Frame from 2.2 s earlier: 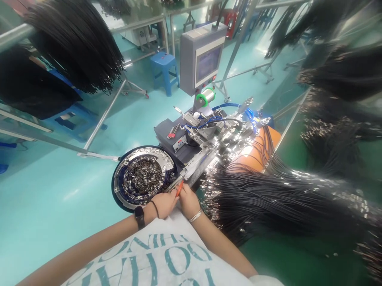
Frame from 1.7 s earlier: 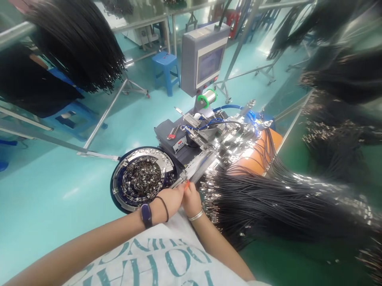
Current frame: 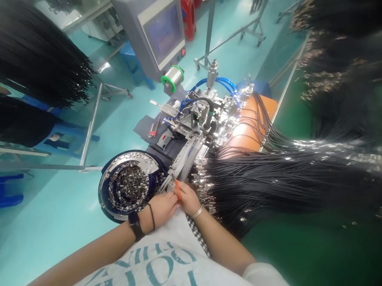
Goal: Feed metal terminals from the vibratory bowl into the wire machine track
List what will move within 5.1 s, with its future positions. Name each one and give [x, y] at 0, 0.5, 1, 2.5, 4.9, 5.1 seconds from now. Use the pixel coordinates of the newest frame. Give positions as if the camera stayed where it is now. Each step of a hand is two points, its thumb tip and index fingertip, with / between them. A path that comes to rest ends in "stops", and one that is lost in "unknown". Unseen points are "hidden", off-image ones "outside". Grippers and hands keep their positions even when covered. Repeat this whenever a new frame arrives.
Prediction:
orange-handled scissors: [178, 191] [184, 188] [184, 186] [177, 168] [184, 163] [184, 165]
left hand: [177, 205]/[178, 202] [177, 211]/[177, 209] [176, 210]/[175, 209] [164, 207]/[166, 208] [168, 181]/[169, 176] [168, 181]/[168, 178]
right hand: [174, 196]/[170, 191] [181, 186]/[180, 186] [181, 185]/[178, 185] [176, 168]/[175, 168] [183, 167]/[181, 165] [184, 169]/[181, 167]

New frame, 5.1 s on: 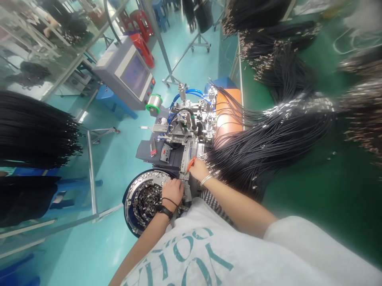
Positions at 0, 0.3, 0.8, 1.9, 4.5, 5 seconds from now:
orange-handled scissors: [190, 164] [189, 165] [184, 168] [194, 177] hidden [188, 162]
right hand: [192, 168]/[188, 168] [191, 169]/[187, 169] [184, 170]/[183, 168] [190, 176]/[190, 177] unknown

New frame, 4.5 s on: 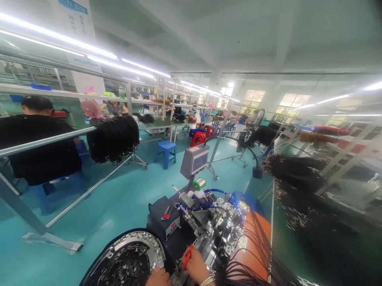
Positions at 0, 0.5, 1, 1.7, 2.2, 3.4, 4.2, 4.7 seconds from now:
orange-handled scissors: hidden [196, 260] [199, 258] [196, 260] [194, 262] [195, 264] [193, 261] outside

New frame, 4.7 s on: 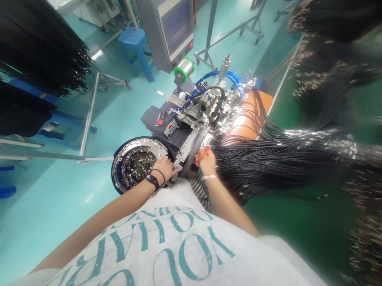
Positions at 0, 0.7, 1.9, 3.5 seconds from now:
orange-handled scissors: [202, 156] [207, 165] [194, 150] [187, 143]
left hand: [180, 169]/[170, 168] [178, 170]/[169, 168] [178, 165]/[177, 156] [176, 158]/[177, 153]
right hand: [202, 147]/[199, 153] [207, 162]/[203, 164] [192, 147]/[191, 149] [187, 141]/[188, 142]

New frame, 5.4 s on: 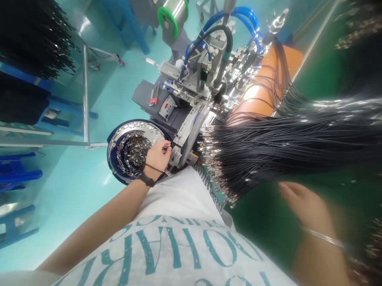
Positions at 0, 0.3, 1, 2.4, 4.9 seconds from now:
left hand: [169, 147]/[171, 143] [163, 143]/[165, 139] [159, 148]/[162, 150] [153, 144]/[154, 148] [159, 150]/[163, 147]

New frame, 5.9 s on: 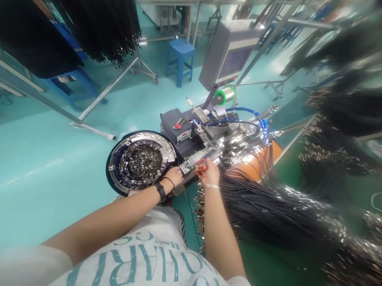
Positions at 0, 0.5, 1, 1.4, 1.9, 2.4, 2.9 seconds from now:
orange-handled scissors: [201, 168] [201, 164] [204, 162] [208, 164] [201, 178] [175, 184] [175, 179]
left hand: [184, 174]/[187, 172] [182, 171]/[180, 169] [171, 184]/[170, 184] [171, 189]/[170, 189] [180, 183]/[179, 190] [179, 180]/[182, 181] [179, 177]/[183, 178]
right hand: [208, 159]/[207, 165] [202, 152]/[203, 156] [201, 149]/[202, 155] [201, 153]/[204, 162] [192, 172]/[194, 181] [170, 185]/[173, 188] [172, 182]/[175, 185]

